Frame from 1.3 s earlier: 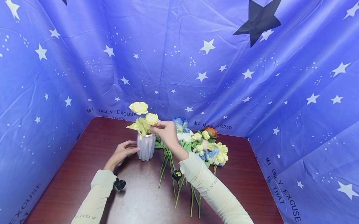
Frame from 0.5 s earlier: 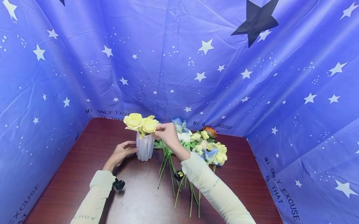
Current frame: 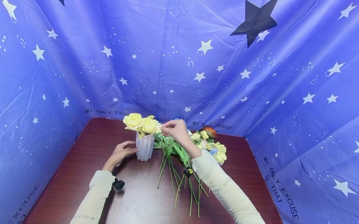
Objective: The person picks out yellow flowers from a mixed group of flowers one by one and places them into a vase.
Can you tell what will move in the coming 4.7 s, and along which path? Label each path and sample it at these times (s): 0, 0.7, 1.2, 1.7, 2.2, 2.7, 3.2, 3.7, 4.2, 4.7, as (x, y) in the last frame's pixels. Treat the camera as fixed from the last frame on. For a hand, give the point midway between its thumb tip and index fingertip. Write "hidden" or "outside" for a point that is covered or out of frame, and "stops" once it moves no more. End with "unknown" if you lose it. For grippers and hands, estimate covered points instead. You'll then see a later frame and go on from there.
right hand: (165, 129) (185, 132) (196, 142) (201, 155) (199, 161) (195, 161) (195, 161) (194, 159) (192, 159) (195, 157)

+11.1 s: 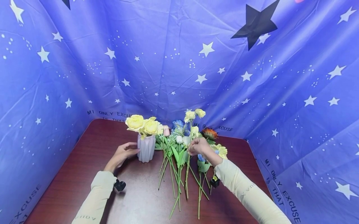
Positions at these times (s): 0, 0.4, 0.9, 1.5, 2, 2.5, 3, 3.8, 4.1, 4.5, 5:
tall yellow three-bloom flower stem: (192, 126) (194, 117) (193, 105) (183, 105) (185, 93) (199, 76) (204, 74) (206, 77) (201, 80) (205, 80) (197, 84)
right hand: (194, 149) (192, 137) (187, 128) (184, 128) (189, 118) (196, 102) (197, 99) (192, 99) (189, 102) (189, 101) (183, 104)

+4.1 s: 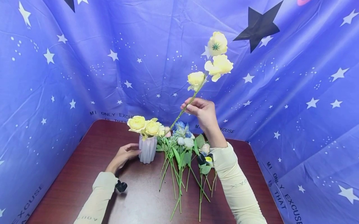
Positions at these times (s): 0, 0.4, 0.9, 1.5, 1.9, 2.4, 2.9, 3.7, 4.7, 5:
tall yellow three-bloom flower stem: (203, 81) (206, 81) (198, 85) (185, 92) (179, 97) (172, 104) (168, 103) (163, 105) (162, 101) (161, 104)
right hand: (190, 103) (190, 102) (184, 105) (174, 112) (170, 116) (165, 122) (164, 122) (161, 125) (163, 119) (163, 122)

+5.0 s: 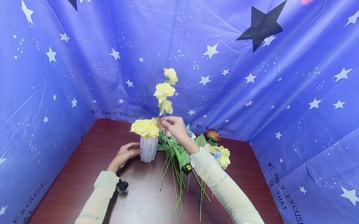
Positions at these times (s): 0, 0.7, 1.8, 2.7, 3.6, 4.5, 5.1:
tall yellow three-bloom flower stem: (163, 104) (158, 110) (160, 109) stops
right hand: (164, 121) (162, 127) (162, 129) (167, 128) (198, 126) (220, 143) (223, 160)

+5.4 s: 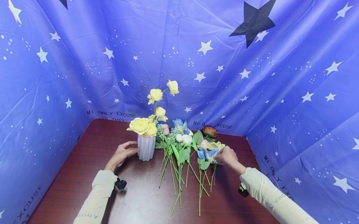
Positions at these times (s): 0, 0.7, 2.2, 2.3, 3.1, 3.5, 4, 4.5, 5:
right hand: (222, 161) (218, 165) (215, 172) (216, 171) (224, 172) (225, 175) (224, 174) stops

